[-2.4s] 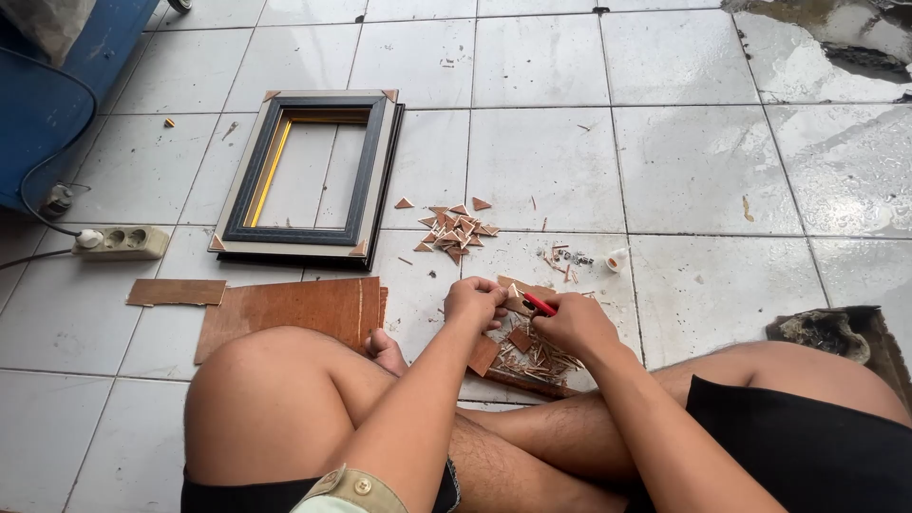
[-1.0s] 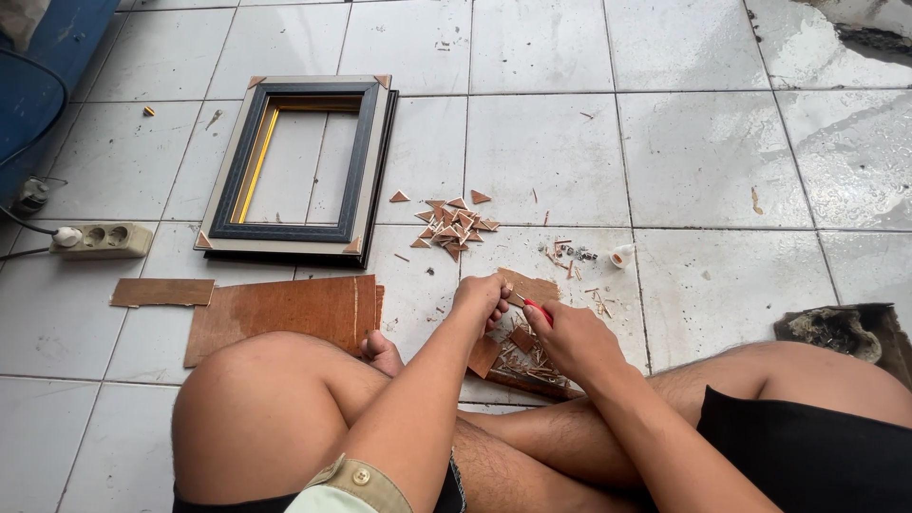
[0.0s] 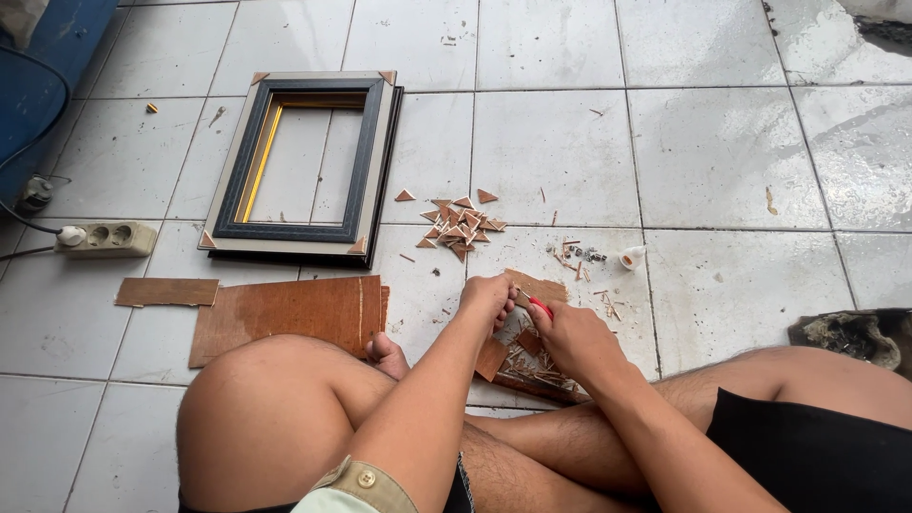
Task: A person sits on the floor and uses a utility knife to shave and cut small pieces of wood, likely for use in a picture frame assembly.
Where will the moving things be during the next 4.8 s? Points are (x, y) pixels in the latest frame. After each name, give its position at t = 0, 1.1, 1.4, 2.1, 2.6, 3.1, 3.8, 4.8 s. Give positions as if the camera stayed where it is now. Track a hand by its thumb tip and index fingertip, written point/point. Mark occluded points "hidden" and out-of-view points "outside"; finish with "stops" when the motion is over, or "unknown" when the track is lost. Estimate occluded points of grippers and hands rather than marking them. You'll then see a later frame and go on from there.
red utility knife: (537, 305) (536, 305) (537, 306) (544, 310) (585, 274) (624, 275) (795, 343) (745, 352)
small triangular wood chip: (514, 292) (515, 291) (514, 290) (515, 288) (551, 283) (413, 254) hidden hidden
left hand: (509, 288)/(514, 297) (509, 287)/(514, 296) (508, 285)/(513, 296) (507, 287)/(515, 298) (553, 284)/(559, 299) (457, 258)/(464, 258) (348, 359)/(305, 302) (399, 339)/(409, 338)
right hand: (534, 305)/(549, 333) (531, 306)/(546, 332) (530, 306)/(548, 332) (544, 314)/(558, 345) (560, 295)/(563, 296) (594, 276)/(592, 286) (783, 354)/(817, 377) (775, 378)/(782, 368)

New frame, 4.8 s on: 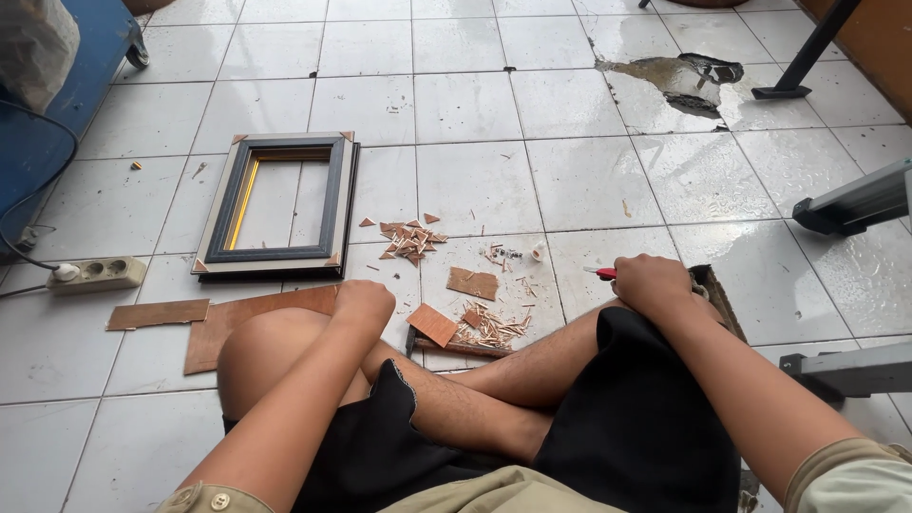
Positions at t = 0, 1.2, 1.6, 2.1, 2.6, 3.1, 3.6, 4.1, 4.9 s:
red utility knife: (606, 272) (505, 267) (484, 252) (483, 255) (476, 274) (493, 246) (494, 251) (466, 248) (487, 271)
reddish-brown plywood piece: (432, 323) (439, 322) (437, 313) (421, 243) (414, 235) (444, 257) (461, 264) (457, 261) (451, 261)
left hand: (364, 311)/(372, 311) (430, 299)/(413, 289) (431, 314)/(418, 289) (398, 243)/(404, 236) (400, 238)/(402, 232) (436, 260)/(428, 242) (448, 283)/(443, 260) (445, 278)/(442, 269) (442, 278)/(435, 252)
right hand: (624, 282)/(629, 279) (508, 280)/(517, 277) (483, 273)/(491, 252) (482, 271)/(479, 263) (482, 285)/(475, 282) (486, 257)/(485, 265) (488, 258)/(488, 264) (468, 252)/(479, 269) (482, 257)/(477, 271)

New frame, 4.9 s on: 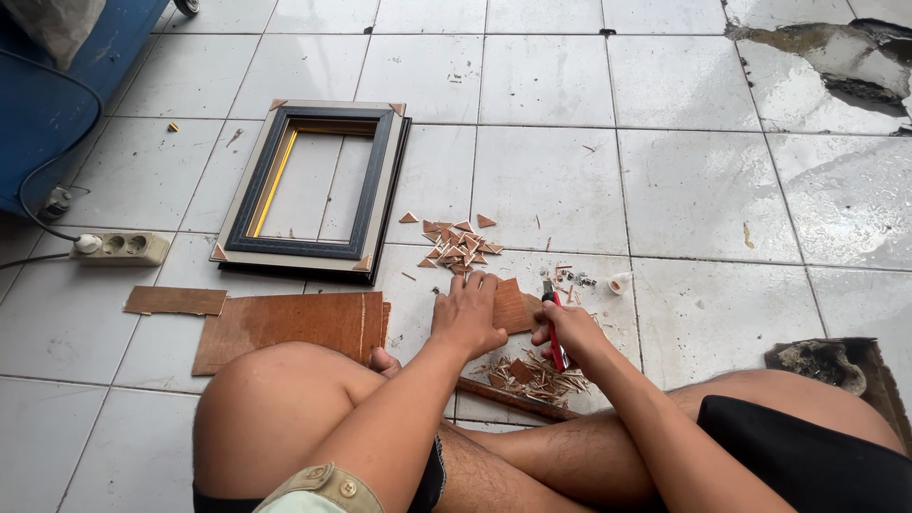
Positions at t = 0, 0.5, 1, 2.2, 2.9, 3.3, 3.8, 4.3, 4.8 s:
red utility knife: (553, 322) (555, 324) (521, 292) (510, 294) (529, 329) (542, 350) (572, 310) (585, 310) (566, 336)
reddish-brown plywood piece: (510, 305) (512, 301) (508, 299) (510, 288) (515, 303) (518, 306) (523, 309) (549, 309) (528, 338)
left hand: (497, 329)/(491, 293) (502, 328)/(493, 298) (502, 328)/(492, 305) (498, 326)/(491, 310) (508, 334)/(491, 313) (506, 334)/(493, 313) (513, 336)/(499, 307) (533, 350)/(531, 286) (521, 350)/(531, 336)
right hand: (549, 306)/(540, 317) (547, 315)/(541, 328) (523, 302)/(532, 323) (510, 298)/(525, 319) (529, 335)/(547, 359) (542, 359)/(558, 380) (572, 324)/(564, 351) (563, 325)/(567, 322) (546, 360)/(551, 358)

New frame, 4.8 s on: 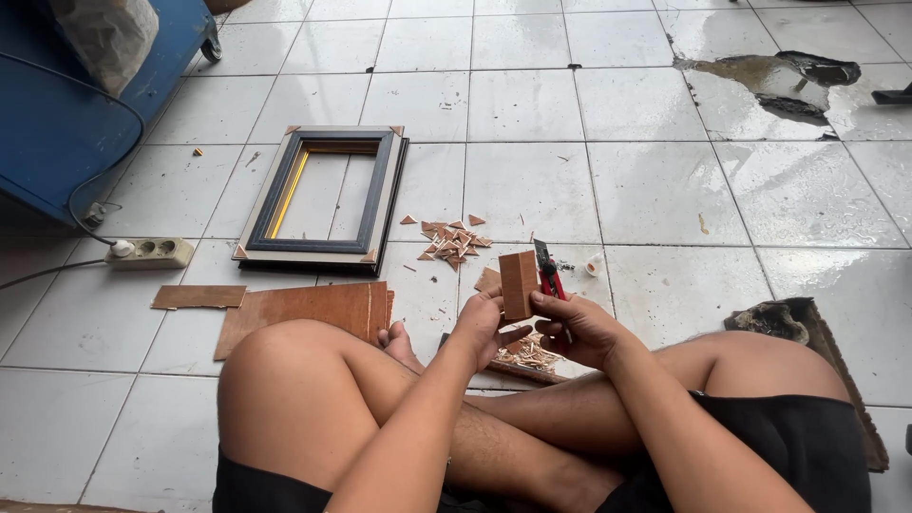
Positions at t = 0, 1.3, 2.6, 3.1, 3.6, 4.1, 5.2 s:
red utility knife: (550, 278) (528, 296) (513, 282) (515, 288) (531, 300) (547, 268) (580, 257)
reddish-brown plywood piece: (519, 285) (459, 259) (500, 280) (504, 283) (506, 284) (519, 293) (509, 280)
left hand: (513, 298)/(521, 287) (458, 275)/(457, 268) (497, 294)/(501, 288) (497, 294)/(498, 290) (499, 298)/(497, 295) (507, 299)/(513, 294) (508, 288)/(506, 272)
right hand: (535, 298)/(539, 299) (521, 320)/(528, 324) (520, 292)/(531, 304) (523, 298)/(535, 315) (535, 313)/(543, 332) (536, 292)/(540, 274) (563, 271)/(561, 272)

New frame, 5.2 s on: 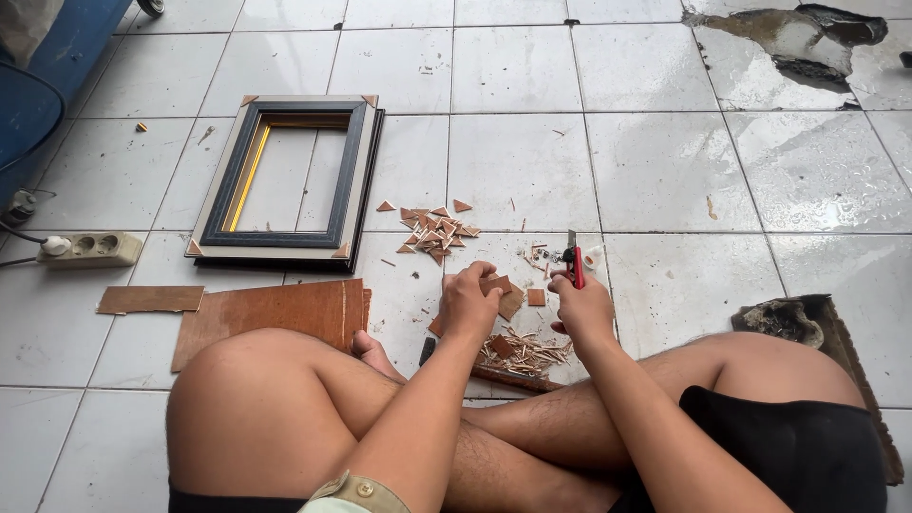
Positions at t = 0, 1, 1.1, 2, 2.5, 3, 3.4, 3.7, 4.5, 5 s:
red utility knife: (574, 265) (506, 292) (505, 291) (542, 289) (544, 291) (551, 285) (549, 279) (573, 269) (595, 276) (591, 278)
reddish-brown plywood piece: (496, 286) (499, 286) (499, 285) (501, 292) (517, 303) (504, 302) (511, 290) (535, 283) (541, 296) (541, 296)
reddish-brown plywood strip: (436, 326) (436, 326) (436, 326) (436, 326) (436, 326) (436, 326) (436, 326) (436, 326) (479, 354) (481, 355)
left hand: (495, 296)/(492, 277) (489, 294)/(490, 291) (490, 293)/(491, 292) (490, 306)/(483, 286) (513, 317)/(517, 312) (505, 311)/(503, 308) (492, 291)/(501, 285) (499, 288)/(510, 279) (463, 341)/(456, 315) (452, 338)/(453, 335)
right hand: (555, 281)/(553, 280) (513, 303)/(526, 314) (513, 304)/(525, 316) (534, 306)/(538, 316) (529, 313)/(535, 300) (532, 309)/(542, 307) (524, 298)/(534, 302) (542, 286)/(551, 289) (574, 293)/(574, 297) (567, 296)/(572, 299)

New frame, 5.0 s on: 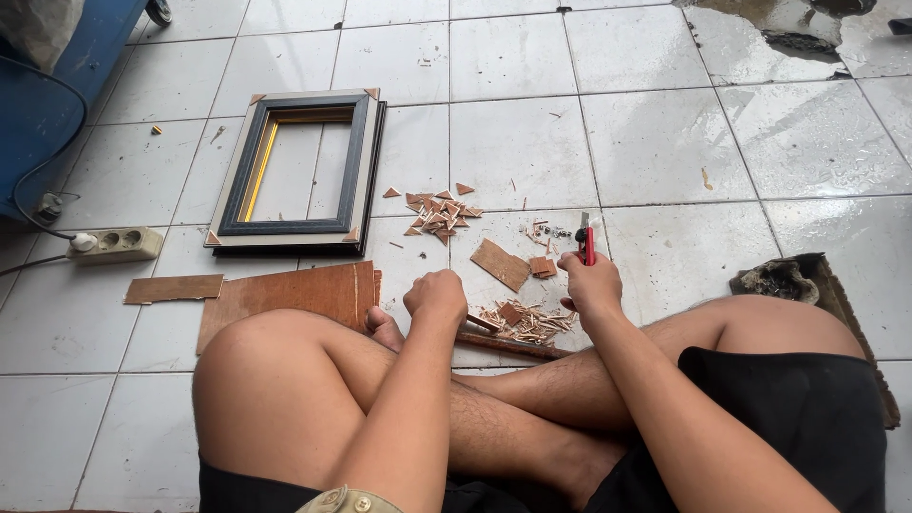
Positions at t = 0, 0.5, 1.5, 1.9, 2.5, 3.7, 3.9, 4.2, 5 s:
red utility knife: (586, 244) (558, 238) (495, 264) (505, 275) (514, 283) (550, 248) (534, 243) (537, 241) (534, 258)
tan plywood backing piece: (500, 265) (500, 265) (500, 265) (500, 265) (500, 265) (514, 253) (506, 247) (494, 250) (475, 264)
reddish-brown plywood strip: (482, 323) (487, 259) (488, 254) (488, 255) (484, 257) (510, 277) (505, 297) (507, 303) (508, 277)
left hand: (453, 308)/(454, 306) (475, 273)/(471, 265) (479, 273)/(480, 269) (479, 272)/(477, 270) (480, 274)/(473, 256) (502, 250)/(498, 266) (493, 267)/(496, 244) (493, 268)/(507, 255) (491, 286)/(504, 276)
right hand: (563, 261)/(568, 265) (549, 246)/(542, 260) (503, 277)/(514, 286) (512, 286)/(528, 299) (519, 295)/(532, 308) (537, 274)/(550, 256) (527, 281)/(538, 253) (527, 276)/(535, 256) (517, 282)/(522, 275)

